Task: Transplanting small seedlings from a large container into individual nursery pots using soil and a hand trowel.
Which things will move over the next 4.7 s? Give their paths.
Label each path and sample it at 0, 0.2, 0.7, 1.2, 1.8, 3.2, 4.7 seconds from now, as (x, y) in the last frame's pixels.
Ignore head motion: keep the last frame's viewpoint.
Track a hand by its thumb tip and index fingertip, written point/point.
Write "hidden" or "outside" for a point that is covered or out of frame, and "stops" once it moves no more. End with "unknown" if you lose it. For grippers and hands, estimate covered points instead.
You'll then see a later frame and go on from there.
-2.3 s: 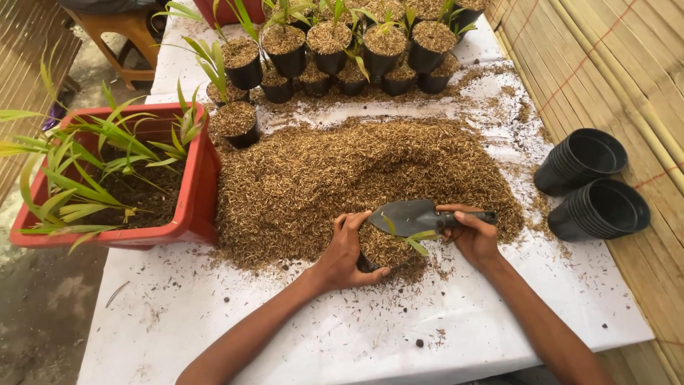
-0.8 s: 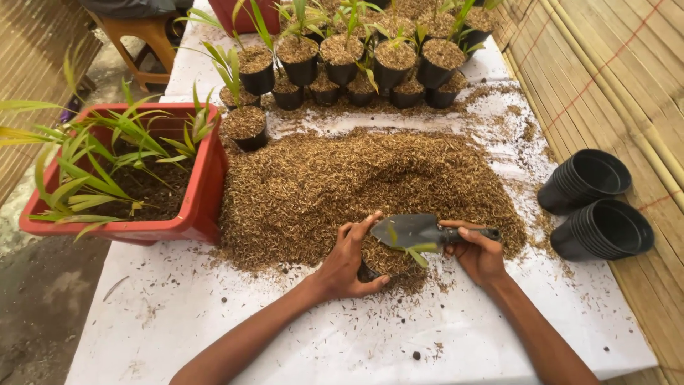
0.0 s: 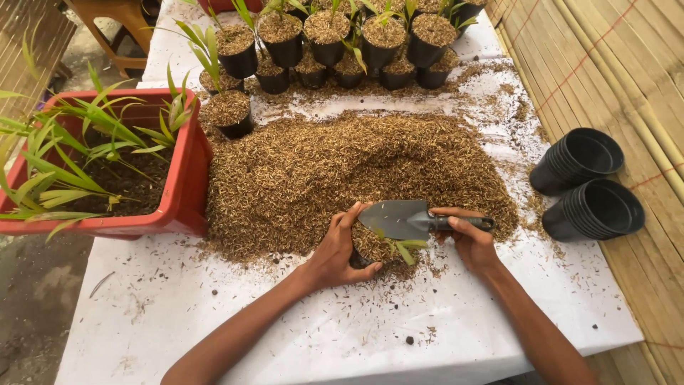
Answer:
dark gray hand trowel: (421, 220) (421, 218) (421, 217) (418, 218) (422, 218) (428, 217) (432, 207)
left hand: (379, 268)/(358, 205) (377, 268)/(357, 205) (367, 268)/(355, 204) (377, 270)/(354, 204) (372, 271)/(352, 203) (376, 267)/(353, 200) (386, 274)/(382, 213)

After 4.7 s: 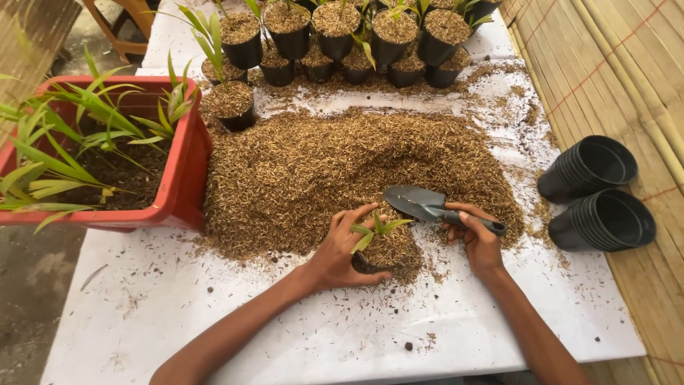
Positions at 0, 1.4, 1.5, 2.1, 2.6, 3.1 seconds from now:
small black pot with soil and seedling: (379, 248) (284, 66) (279, 78) (276, 94) stops
left hand: (388, 278)/(387, 216) (304, 93)/(280, 31) (288, 98)/(275, 46) (284, 107)/(268, 55) (299, 108)/(274, 69) (299, 101)/(262, 62)

